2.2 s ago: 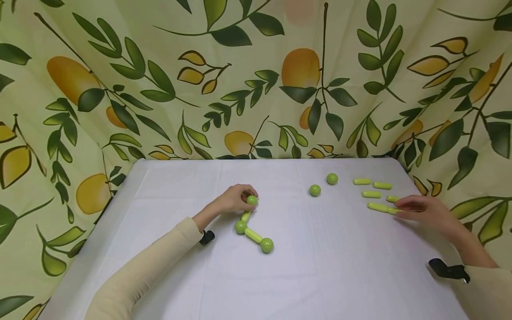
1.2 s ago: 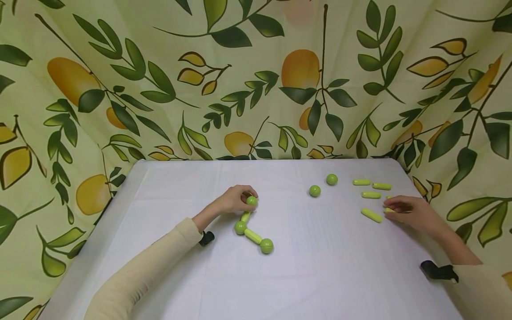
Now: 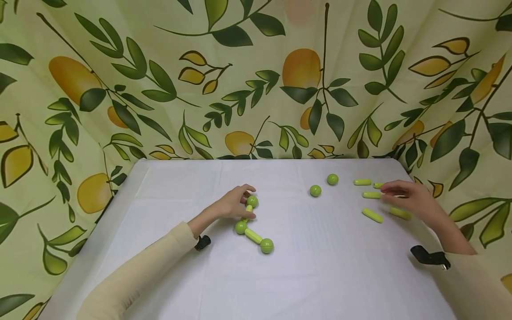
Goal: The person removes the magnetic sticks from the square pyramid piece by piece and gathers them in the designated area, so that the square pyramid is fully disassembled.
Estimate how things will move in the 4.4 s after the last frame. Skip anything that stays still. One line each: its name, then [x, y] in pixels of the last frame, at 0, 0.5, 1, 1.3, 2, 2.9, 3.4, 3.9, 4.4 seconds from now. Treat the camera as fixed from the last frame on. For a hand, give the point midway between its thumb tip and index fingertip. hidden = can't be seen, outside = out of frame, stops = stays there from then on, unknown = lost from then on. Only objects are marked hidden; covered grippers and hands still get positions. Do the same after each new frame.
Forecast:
green magnetic ball: [253, 202] [253, 200] [258, 200] [261, 201] [265, 203] [273, 202] [295, 198] [310, 205] [317, 204]
green magnetic ball: [266, 246] [262, 245] [246, 244] [238, 241] [233, 237] [240, 239] [235, 237] stops
lime magnetic stick: [254, 236] [250, 234] [241, 230] [237, 225] [234, 223] [239, 224] [235, 222] stops
right hand: [388, 195] [342, 185] [307, 190] [286, 197] [263, 207] [275, 204] [297, 201] [313, 208] [320, 206]

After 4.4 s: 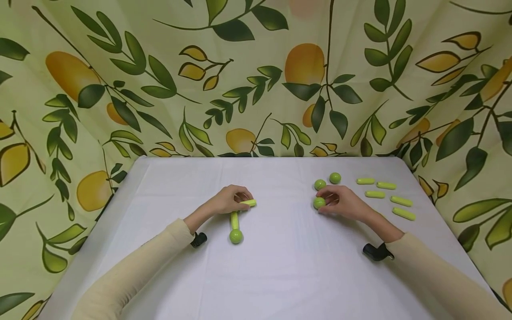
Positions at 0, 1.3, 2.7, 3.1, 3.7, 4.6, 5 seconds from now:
lime magnetic stick: [249, 204] [248, 205] [258, 210] [261, 211] [268, 209] [304, 206] [346, 212]
right hand: [322, 206] [328, 187] [261, 213] [264, 215] [271, 214] [309, 210] [351, 217]

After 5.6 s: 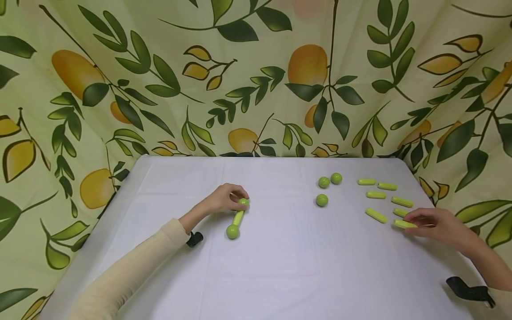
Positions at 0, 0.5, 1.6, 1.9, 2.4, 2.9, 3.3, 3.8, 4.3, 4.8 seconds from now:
green magnetic ball: [244, 204] [243, 205] [244, 204] [245, 205] [245, 205] [252, 205] [258, 201] [262, 200] [275, 198] [311, 187]
green magnetic ball: [233, 231] [233, 232] [233, 233] [234, 233] [231, 230] [231, 214] hidden hidden hidden hidden
lime magnetic stick: [238, 217] [238, 218] [239, 219] [239, 220] [239, 217] [242, 206] [246, 201] [250, 200] [244, 201] [245, 202]
right hand: [412, 228] [412, 230] [364, 202] [345, 196] [320, 192] [307, 193] [285, 196] [262, 203] [275, 200] [313, 188]

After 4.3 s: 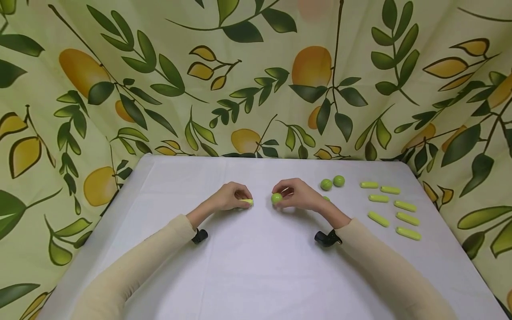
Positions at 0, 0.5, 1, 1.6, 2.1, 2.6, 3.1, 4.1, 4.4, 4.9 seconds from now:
green magnetic ball: [277, 199] [313, 188] [341, 193] [340, 199] [341, 199] stops
green magnetic ball: hidden hidden hidden hidden [231, 212] [230, 208] [238, 205] [251, 203] stops
lime magnetic stick: [246, 202] [246, 202] [246, 202] [246, 203] [245, 207] [244, 208] [252, 206] [264, 206] stops
left hand: [252, 204] [252, 205] [252, 205] [251, 206] [247, 209] [235, 211] [243, 208] [255, 205] stops
right hand: [277, 201] [316, 190] [345, 194] [346, 200] [348, 198] [350, 189] [331, 185] [280, 200] [273, 204] [268, 210]

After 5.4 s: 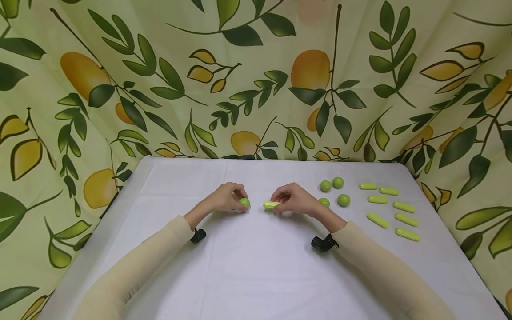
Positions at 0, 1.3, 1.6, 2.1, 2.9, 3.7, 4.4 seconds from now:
green magnetic ball: [245, 204] [245, 203] [244, 203] [244, 204] [244, 203] [269, 192] [297, 189]
lime magnetic stick: [272, 205] [363, 218] [376, 230] [380, 235] [381, 242] stops
left hand: [249, 207] [248, 206] [248, 206] [248, 206] [248, 206] [273, 194] [301, 190]
right hand: [275, 208] [369, 222] [384, 233] [388, 240] [388, 246] stops

